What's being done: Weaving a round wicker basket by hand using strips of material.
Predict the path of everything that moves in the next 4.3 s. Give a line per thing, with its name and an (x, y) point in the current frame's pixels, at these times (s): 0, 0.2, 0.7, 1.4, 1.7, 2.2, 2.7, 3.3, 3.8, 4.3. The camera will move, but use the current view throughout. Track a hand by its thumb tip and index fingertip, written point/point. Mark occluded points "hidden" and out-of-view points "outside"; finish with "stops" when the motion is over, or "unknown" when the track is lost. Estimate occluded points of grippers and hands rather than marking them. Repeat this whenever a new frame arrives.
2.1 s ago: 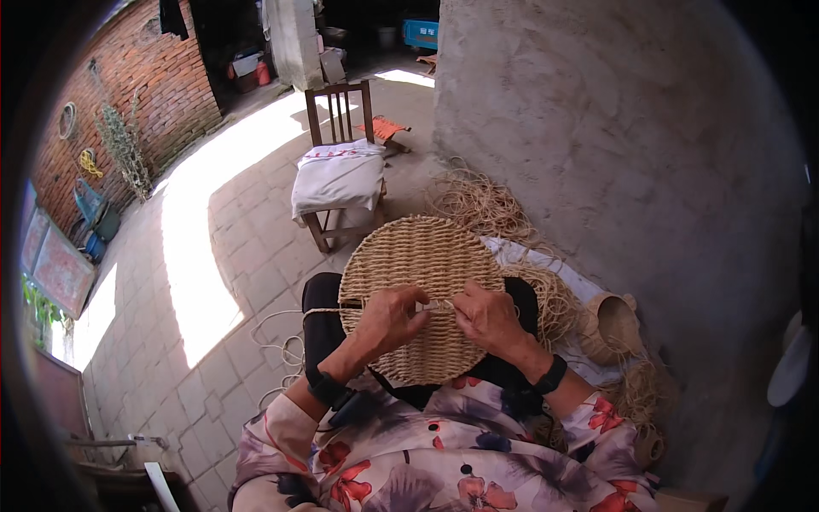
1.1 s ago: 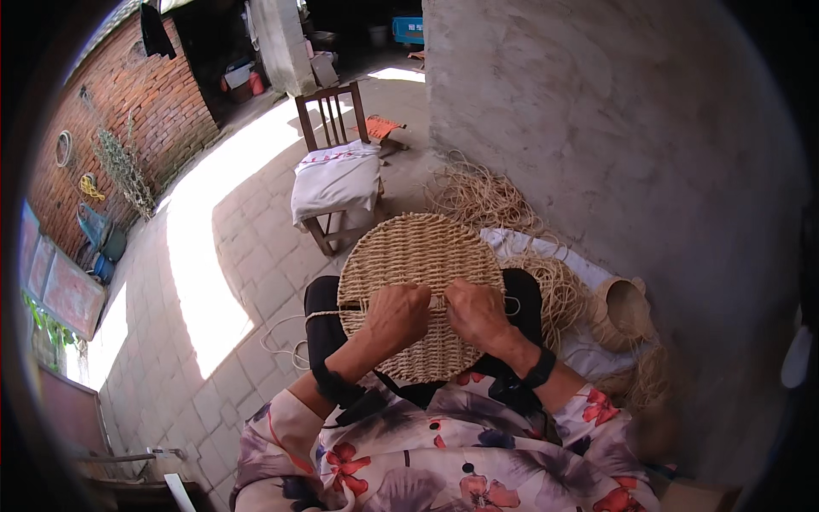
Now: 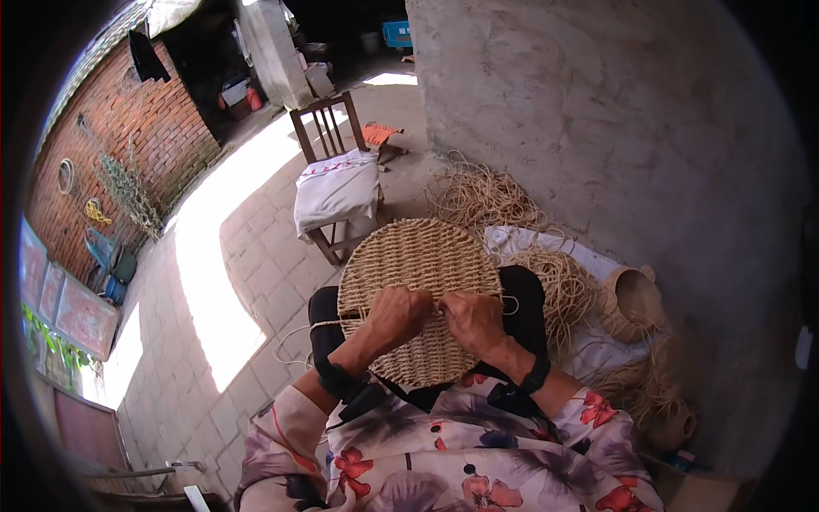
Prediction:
left hand: (424, 309)/(417, 311) (423, 308)/(416, 311) (423, 313)/(412, 312) (412, 315)/(408, 313) (412, 315)/(409, 314) (413, 316)/(408, 314) (422, 322)/(411, 320) (417, 323)/(416, 327) (407, 324)/(410, 313) (411, 320)/(410, 313)
right hand: (448, 307)/(451, 308) (449, 306)/(451, 309) (464, 297)/(464, 291) (484, 312)/(478, 308) (464, 315)/(457, 309) (436, 317)/(434, 310) (436, 314)/(436, 308) (436, 315)/(437, 309) (435, 309)/(428, 305) (433, 319)/(431, 312)

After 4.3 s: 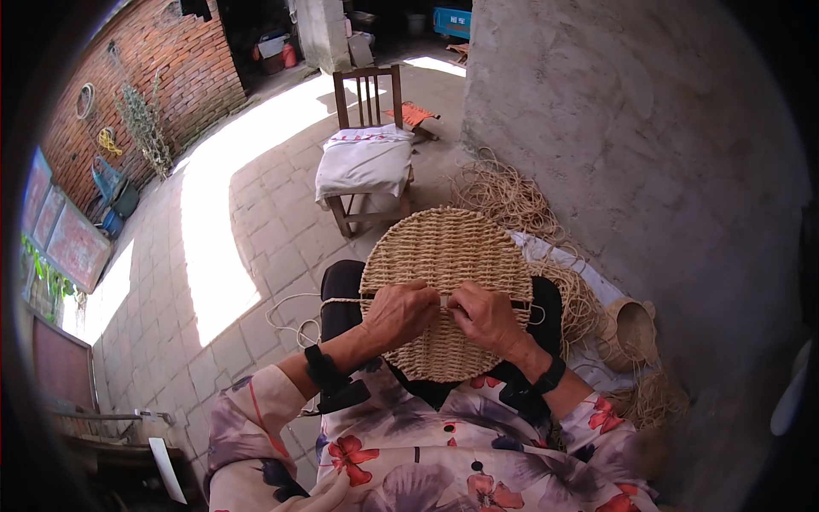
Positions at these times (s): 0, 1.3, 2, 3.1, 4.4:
long straw weaving cord: (343, 301) (333, 297) (326, 302) (280, 331) (284, 343)
left hand: (433, 311)/(433, 303) (317, 300)/(311, 302) (402, 306)/(400, 305) (358, 297)/(355, 288) (372, 305)/(371, 301)
right hand: (455, 314)/(455, 306) (452, 307)/(454, 305) (453, 308)/(441, 303) (418, 310)/(400, 301) (373, 269)/(387, 263)

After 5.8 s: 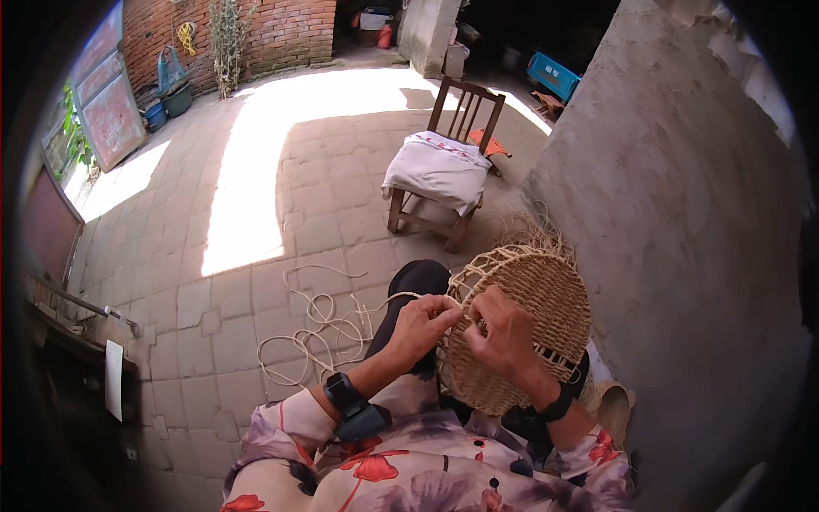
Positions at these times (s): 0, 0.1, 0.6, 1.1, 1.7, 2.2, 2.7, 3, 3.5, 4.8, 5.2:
long straw weaving cord: (326, 326) (333, 324) (354, 311) (389, 306) (380, 306) (400, 292) (394, 294) (395, 295) (390, 296) (430, 307) (423, 305)
left hand: (459, 312)/(458, 316) (458, 311)/(453, 313) (443, 302)/(442, 291) (494, 320)/(494, 307) (464, 314)/(466, 314) (473, 318)/(484, 310) (467, 323)/(491, 295) (474, 325)/(497, 294) (464, 372)/(468, 363) (545, 354)/(544, 340) (503, 326)/(500, 319)
right hand: (472, 323)/(477, 317) (469, 323)/(478, 319) (508, 346)/(514, 342) (512, 327)/(518, 323) (484, 320)/(488, 320) (495, 327)/(497, 324) (489, 325)/(489, 326) (487, 322)/(489, 323) (515, 339)/(520, 338) (560, 359)/(563, 353) (519, 332)/(528, 331)

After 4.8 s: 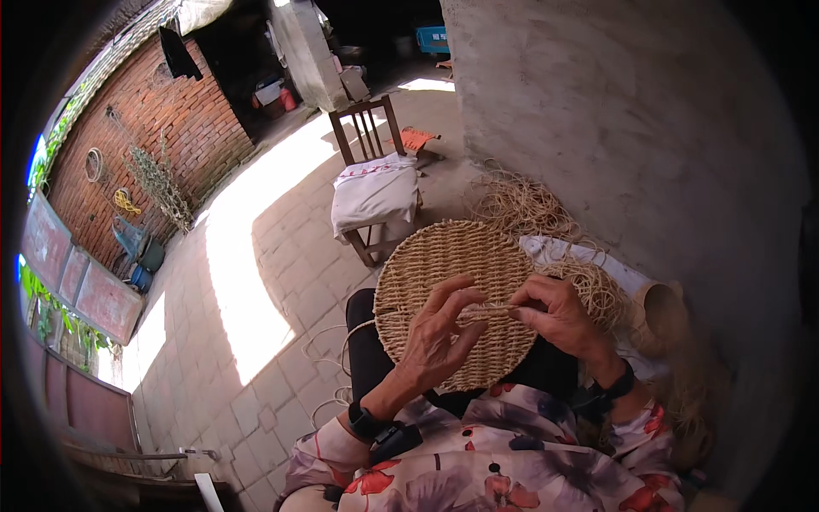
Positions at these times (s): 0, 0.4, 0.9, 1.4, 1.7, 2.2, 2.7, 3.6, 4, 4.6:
long straw weaving cord: (348, 333) (355, 331) (354, 331) (354, 329) (354, 329) (356, 330) (351, 336) (361, 324) stops
left hand: (484, 321)/(479, 307) (441, 312)/(437, 306) (453, 317)/(457, 309) (453, 320)/(460, 283) (452, 323)/(462, 289) (454, 365)/(457, 355) (457, 363)/(456, 356) (512, 315)/(512, 286) (484, 307)/(480, 302) (491, 319)/(504, 299)
right hand: (513, 315)/(515, 307) (466, 307)/(472, 303) (476, 310)/(477, 304) (474, 312)/(474, 312) (475, 313)/(475, 310) (488, 302)/(491, 303) (513, 323)/(519, 320) (555, 310)/(560, 303) (513, 309)/(518, 302) (518, 311)/(518, 305)

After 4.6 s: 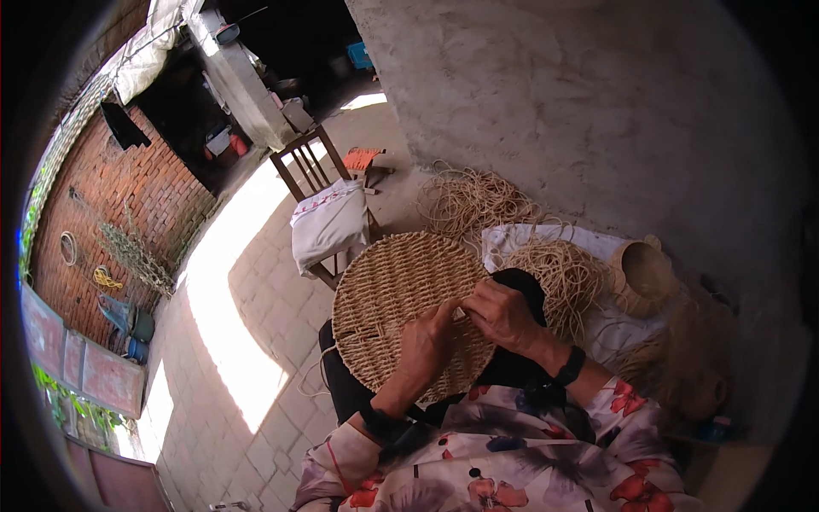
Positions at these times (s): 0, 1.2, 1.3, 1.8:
left hand: (448, 326)/(456, 303) (450, 376)/(447, 366) (451, 375)/(449, 367) (456, 309)/(454, 300)
right hand: (472, 313)/(470, 307) (468, 296)/(474, 301) (460, 293)/(466, 305) (510, 280)/(509, 274)

